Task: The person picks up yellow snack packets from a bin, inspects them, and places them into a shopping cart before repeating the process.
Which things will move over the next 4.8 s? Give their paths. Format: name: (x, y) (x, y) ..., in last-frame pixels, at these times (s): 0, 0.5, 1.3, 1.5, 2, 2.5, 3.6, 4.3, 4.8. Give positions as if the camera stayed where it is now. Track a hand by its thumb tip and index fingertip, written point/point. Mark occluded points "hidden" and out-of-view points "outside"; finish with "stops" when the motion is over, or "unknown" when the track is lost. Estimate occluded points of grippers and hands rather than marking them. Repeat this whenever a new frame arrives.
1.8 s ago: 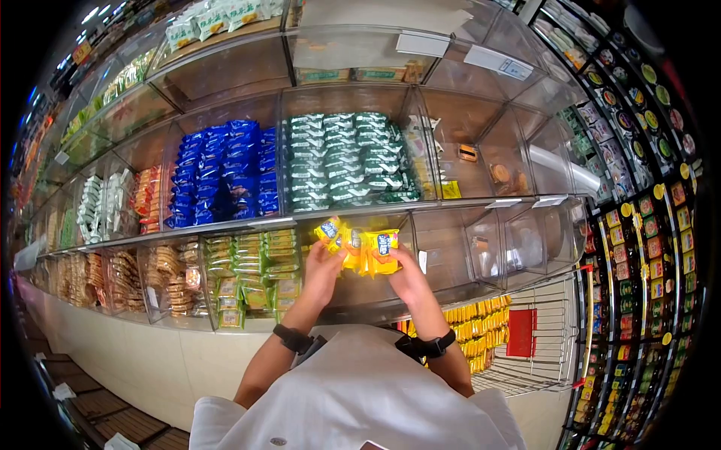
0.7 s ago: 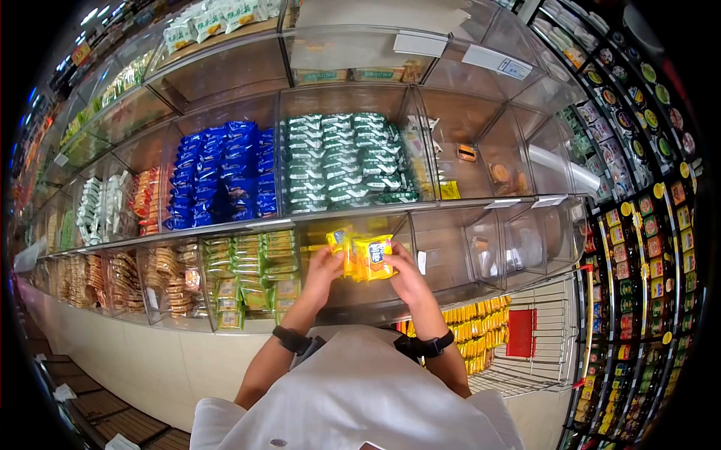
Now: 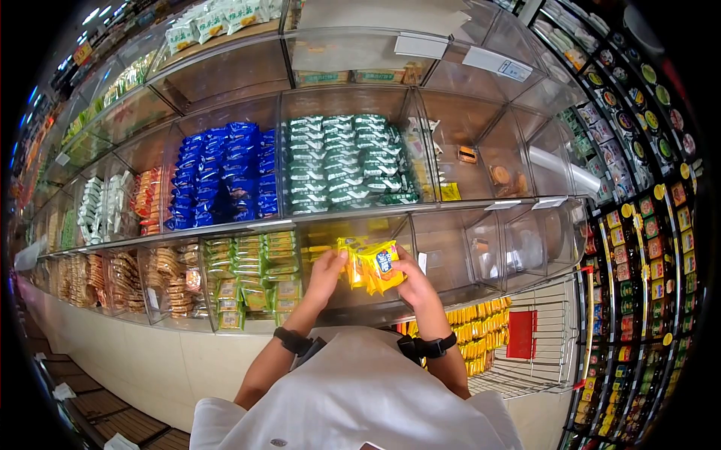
stack of yellow snack packets: (371, 265) (369, 265) (368, 274) (367, 273) (367, 273) (367, 270) (362, 275) (356, 302) (353, 307)
left hand: (343, 253)/(347, 257) (346, 256)/(348, 251) (362, 272)/(358, 256) (356, 269)/(357, 256) (355, 269)/(354, 258) (359, 267)/(346, 247) (362, 279)/(356, 258) (363, 299)/(363, 291) (362, 306)/(352, 293)
right hand: (392, 264)/(384, 246) (382, 263)/(376, 249) (376, 273)/(364, 271) (375, 270)/(362, 271) (366, 278)/(357, 273) (366, 274)/(360, 264) (362, 287)/(361, 263) (358, 278)/(359, 278) (356, 299)/(356, 293)

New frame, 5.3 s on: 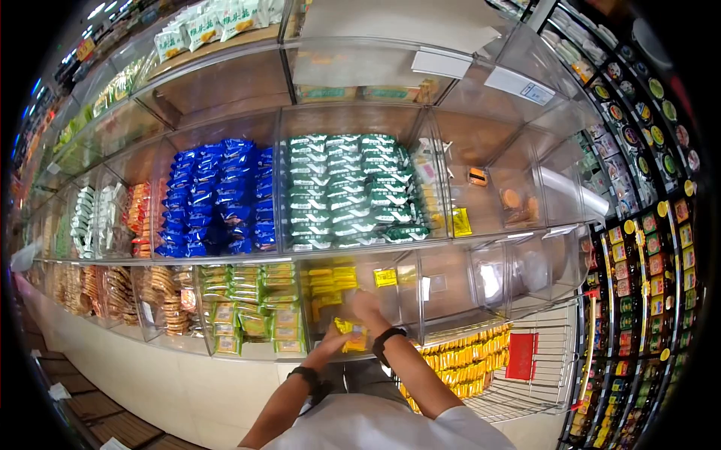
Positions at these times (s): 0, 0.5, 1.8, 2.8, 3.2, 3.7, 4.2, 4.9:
stack of yellow snack packets: (351, 334) (354, 326) (402, 335) (471, 345) (507, 414) (488, 433) (504, 383) (500, 360)
left hand: (357, 335)/(350, 321) (360, 330)/(351, 303) (405, 370)/(395, 300) (398, 266)/(394, 238) (399, 254)/(393, 234) (395, 249)/(376, 247) (358, 226)/(337, 210) (353, 220)/(328, 198)
right hand: (353, 297)/(358, 298) (380, 326)/(382, 308) (399, 366)/(418, 310) (467, 360)/(477, 340) (504, 415)/(519, 412) (475, 430)/(499, 436) (498, 387)/(519, 379) (483, 374)/(505, 365)

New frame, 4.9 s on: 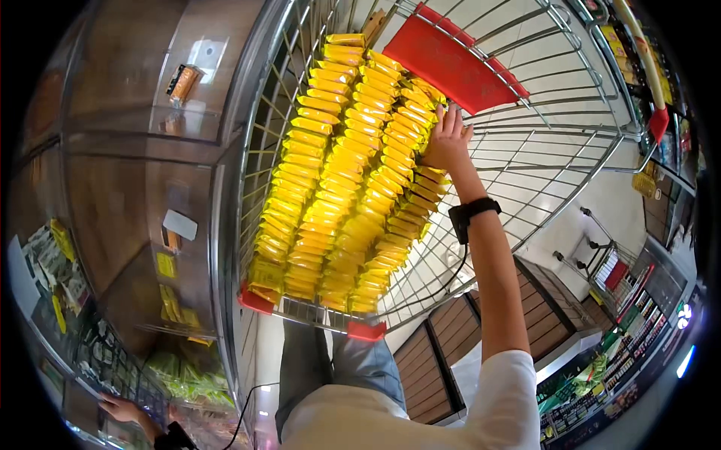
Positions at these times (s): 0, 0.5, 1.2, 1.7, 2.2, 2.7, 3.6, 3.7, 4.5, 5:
left hand: (101, 393)/(97, 400) (99, 389)/(105, 394) (102, 406)/(106, 406) (106, 421)/(104, 414) (189, 352)/(183, 344) (192, 318)/(163, 312) (173, 319)/(161, 314) (170, 323)/(157, 319) (194, 321)/(189, 317) (184, 324)/(174, 318)
right hand: (424, 148)/(444, 104) (416, 158)/(444, 116) (330, 323)/(337, 294) (170, 374)/(165, 372) (189, 333)/(188, 329) stops

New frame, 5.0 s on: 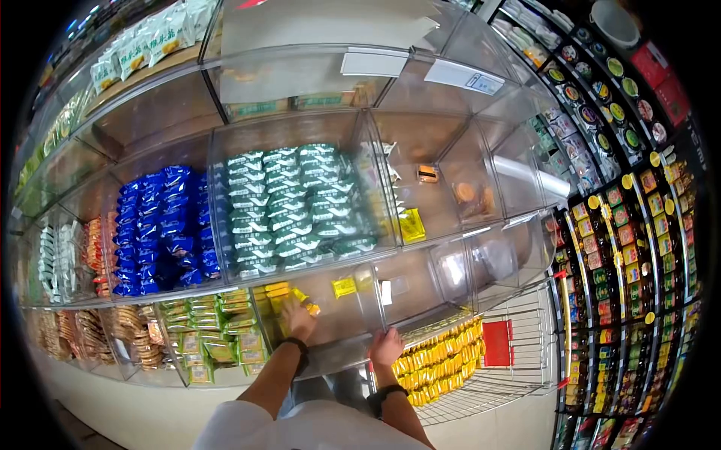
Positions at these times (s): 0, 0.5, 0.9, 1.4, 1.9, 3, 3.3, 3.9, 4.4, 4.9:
stack of yellow snack packets: (297, 299) (297, 300) (301, 307) (301, 307) (300, 305) (300, 301) (305, 297) (313, 291) (311, 286) (349, 322)
left hand: (316, 316)/(306, 303) (311, 323)/(303, 304) (306, 319)/(304, 306) (307, 318)/(302, 304) (304, 304)/(300, 296) (292, 306)/(289, 293) (309, 312)/(301, 287) (311, 298)/(311, 281) (309, 297)/(310, 290) (350, 336)/(340, 315)

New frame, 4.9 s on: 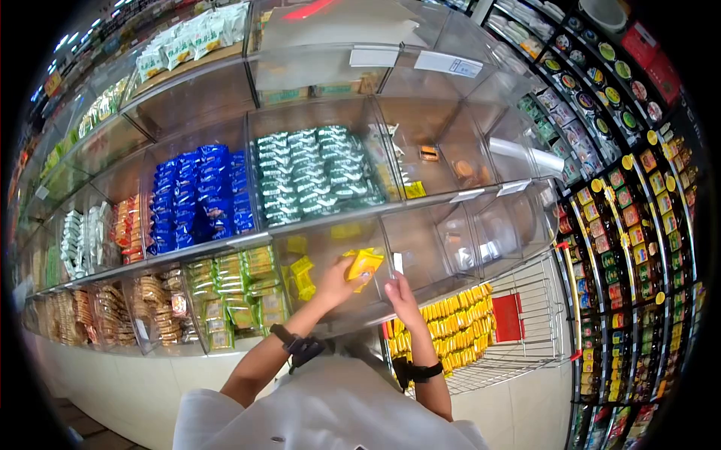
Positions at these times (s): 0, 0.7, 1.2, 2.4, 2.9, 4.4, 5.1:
stack of yellow snack packets: (363, 265) (369, 290) (376, 287) (378, 294) (376, 285) stops
left hand: (364, 278)/(355, 261) (371, 321)/(362, 281) (359, 299)/(346, 264) (364, 305)/(355, 265) (369, 300)/(350, 263) (369, 296)/(358, 266) (363, 290)/(348, 265)
right hand: (386, 288)/(393, 275) (383, 291)/(375, 277) (405, 289)/(395, 279) (400, 295)/(391, 287) (411, 285)/(399, 280) (396, 290)/(397, 284) (390, 289)/(414, 272)

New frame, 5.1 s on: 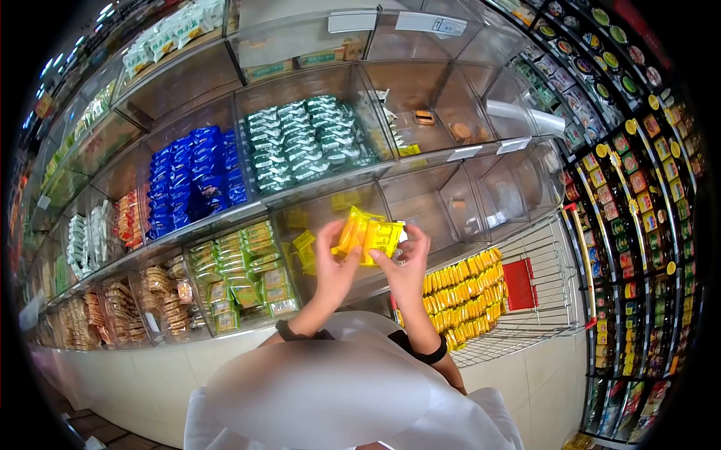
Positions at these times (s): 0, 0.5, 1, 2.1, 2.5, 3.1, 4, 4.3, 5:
stack of yellow snack packets: (368, 237) (373, 234) (377, 246) (378, 240) (369, 239) (370, 242) (408, 299) (427, 319) (406, 297)
left hand: (357, 249)/(340, 224) (357, 247)/(336, 221) (360, 252)/(348, 224) (365, 253)/(354, 229) (375, 250)/(355, 228) (375, 258)/(361, 230) (365, 291)/(366, 278) (379, 292)/(381, 280) (337, 284)/(335, 273)
right hand: (387, 247)/(410, 227) (406, 242)/(416, 229) (397, 257)/(391, 246) (380, 255)/(385, 228) (373, 262)/(386, 223) (365, 272)/(368, 242) (407, 314)/(410, 298) (426, 325)/(432, 320) (413, 288)/(414, 286)

